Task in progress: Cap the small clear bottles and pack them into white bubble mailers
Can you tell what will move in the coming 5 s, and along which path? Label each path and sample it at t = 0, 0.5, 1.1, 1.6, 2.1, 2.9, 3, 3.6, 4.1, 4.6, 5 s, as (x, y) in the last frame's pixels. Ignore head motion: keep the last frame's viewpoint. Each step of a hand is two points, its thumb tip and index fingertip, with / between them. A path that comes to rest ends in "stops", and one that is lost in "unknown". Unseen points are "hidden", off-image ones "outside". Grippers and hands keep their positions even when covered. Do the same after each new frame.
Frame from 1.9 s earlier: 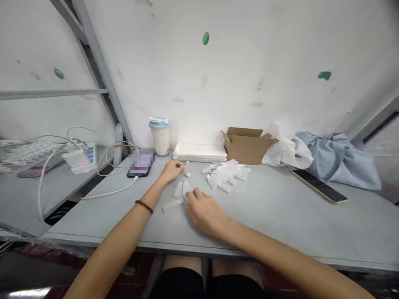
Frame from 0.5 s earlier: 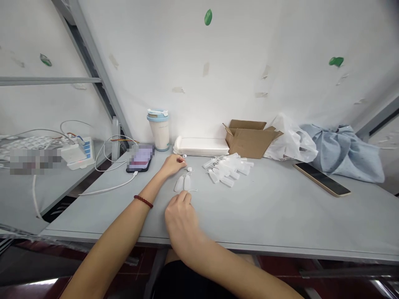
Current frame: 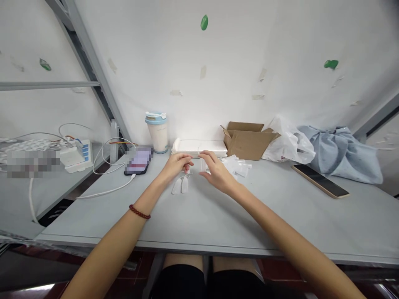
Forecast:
small clear needle-tip bottle: (203, 164) (208, 172) (206, 170) (208, 163) (206, 166) (205, 168) (206, 168) (207, 169) (208, 169) (206, 167) (209, 167)
small white bottle cap: (189, 162) (197, 168) (196, 166) (198, 165) (201, 165) (201, 167) (201, 167) (202, 168) (203, 169) (200, 166) (203, 166)
left hand: (192, 159)/(194, 159) (209, 168)/(199, 175) (208, 166)/(202, 171) (198, 158)/(203, 157) (205, 164)/(203, 164) (205, 167)/(202, 167) (205, 168)/(203, 169) (206, 168)/(202, 174) (209, 170)/(206, 174) (203, 162)/(199, 172) (207, 166)/(204, 169)
right hand: (202, 173)/(195, 157) (204, 177)/(200, 158) (204, 174)/(199, 158) (209, 168)/(206, 158) (207, 167)/(202, 163) (209, 169)/(199, 164) (209, 169)/(202, 162) (208, 167)/(205, 163) (208, 166)/(206, 164) (207, 167)/(205, 167) (210, 164)/(208, 171)

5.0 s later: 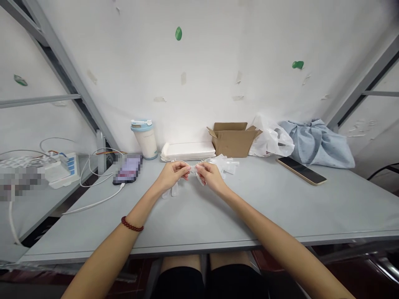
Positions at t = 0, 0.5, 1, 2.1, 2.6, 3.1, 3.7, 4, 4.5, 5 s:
small clear needle-tip bottle: (196, 169) (196, 170) (194, 171) (215, 162) hidden hidden hidden hidden hidden hidden
small clear needle-tip bottle: (175, 189) (175, 189) (175, 189) (175, 189) (175, 189) (179, 185) (185, 170) (183, 172) (189, 172) (190, 173)
small white bottle cap: hidden hidden hidden (178, 176) (173, 163) (175, 164) (178, 165) (180, 166) (184, 167) (185, 169)
left hand: (193, 168)/(191, 171) (195, 169)/(192, 174) (192, 166)/(185, 179) (177, 174)/(180, 170) (175, 168)/(175, 166) (178, 165)/(176, 163) (182, 166)/(183, 164) (182, 167)/(184, 163) (184, 169)/(184, 164) (186, 168)/(188, 165)
right hand: (197, 166)/(196, 173) (196, 163)/(203, 173) (193, 170)/(189, 173) (212, 160)/(212, 157) (176, 191)/(173, 183) (176, 195)/(176, 194) (185, 180)/(182, 178) (187, 183)/(185, 184) (195, 172)/(195, 170) (195, 170)/(195, 169)

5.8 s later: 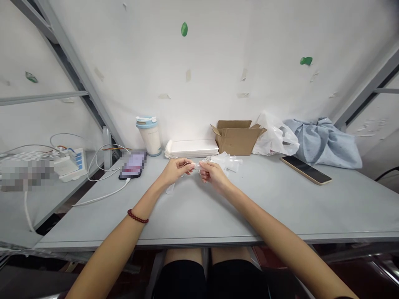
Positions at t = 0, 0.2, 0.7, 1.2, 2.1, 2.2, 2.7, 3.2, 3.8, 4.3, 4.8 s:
small clear needle-tip bottle: (198, 168) (198, 167) (200, 165) (199, 166) (202, 167) (202, 167) (201, 168) (201, 155) hidden hidden hidden
small clear needle-tip bottle: (170, 189) (170, 189) (170, 189) (170, 189) (170, 189) (170, 189) (170, 189) (170, 189) (170, 189) (177, 179) (183, 171)
left hand: (195, 165)/(195, 167) (194, 164)/(192, 172) (198, 165)/(197, 172) (196, 165)/(192, 176) (198, 169)/(196, 173) (199, 169)/(197, 173) (199, 170)/(192, 180) (174, 162)/(180, 159) (174, 165)/(178, 165) (175, 165)/(175, 162) (179, 156)/(178, 159)
right hand: (198, 162)/(204, 169) (198, 162)/(200, 167) (200, 158)/(208, 167) (199, 163)/(201, 170) (201, 162)/(207, 171) (201, 162)/(205, 171) (199, 162)/(208, 170) (207, 160)/(201, 154) (185, 179)/(181, 176) (164, 191)/(169, 191) (185, 183)/(184, 181)

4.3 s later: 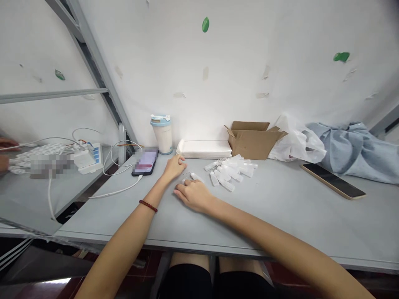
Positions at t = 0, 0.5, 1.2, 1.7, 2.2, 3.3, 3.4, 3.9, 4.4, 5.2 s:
small clear needle-tip bottle: (190, 180) (197, 172) (205, 169) (207, 168) (211, 167) (215, 169) (216, 169) (213, 165) (216, 170) (212, 171)
small white bottle cap: hidden (189, 162) (201, 161) (203, 163) (205, 165) (206, 168) (208, 168) (204, 165) (208, 169) (205, 169)
left hand: (186, 165)/(186, 161) (191, 155)/(190, 159) (205, 162)/(204, 159) (204, 161)/(201, 159) (206, 167)/(201, 163) (207, 163)/(204, 175) (210, 166)/(206, 175) (207, 161)/(205, 169) (211, 168)/(207, 171) (209, 167)/(201, 176)
right hand: (175, 191)/(179, 191) (196, 184)/(194, 182) (206, 179)/(201, 177) (211, 176)/(203, 174) (216, 170)/(208, 173) (218, 166)/(214, 170) (219, 166)/(215, 170) (214, 167)/(211, 165) (214, 165)/(218, 177) (209, 173)/(212, 181)

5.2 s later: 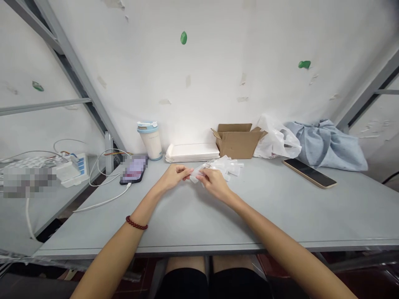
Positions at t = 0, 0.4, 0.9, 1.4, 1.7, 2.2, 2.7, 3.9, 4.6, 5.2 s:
small clear needle-tip bottle: (198, 173) (206, 163) (201, 164) (211, 156) (208, 158) (213, 164) hidden hidden hidden hidden
small clear needle-tip bottle: (193, 179) (193, 179) (199, 176) (200, 167) stops
small white bottle cap: (193, 172) (201, 158) (195, 160) (207, 150) (204, 155) hidden hidden hidden hidden hidden
left hand: (196, 169)/(190, 179) (190, 173)/(190, 167) (200, 180)/(201, 176) (197, 173)/(200, 164) (192, 173)/(194, 171) (197, 171)/(194, 163) (199, 170)/(200, 170) (196, 167)/(194, 173) stops
right hand: (197, 175)/(201, 182) (207, 164)/(205, 168) (204, 168)/(204, 164) (213, 159)/(213, 155) (210, 161)/(210, 158) (208, 161)/(206, 163) (203, 164)/(204, 172) (207, 160)/(217, 172) (204, 164)/(213, 175) (205, 162)/(212, 174)

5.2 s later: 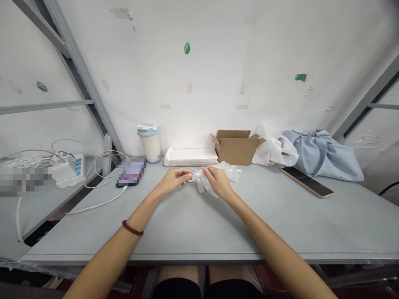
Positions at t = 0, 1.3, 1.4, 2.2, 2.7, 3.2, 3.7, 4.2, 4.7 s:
left hand: (194, 175)/(194, 178) (185, 177)/(188, 172) (187, 176)/(190, 173) (189, 170)/(187, 176) (189, 170)/(186, 176) (189, 171)/(188, 176) (193, 172)/(191, 179) (191, 172)/(188, 178) (191, 179)/(188, 185)
right hand: (203, 167)/(209, 179) (201, 175)/(196, 171) (200, 175)/(194, 171) (199, 174)/(191, 169) (199, 173)/(192, 170) (199, 173)/(192, 171) (198, 175)/(192, 173) (198, 174)/(193, 173) (196, 179)/(192, 178)

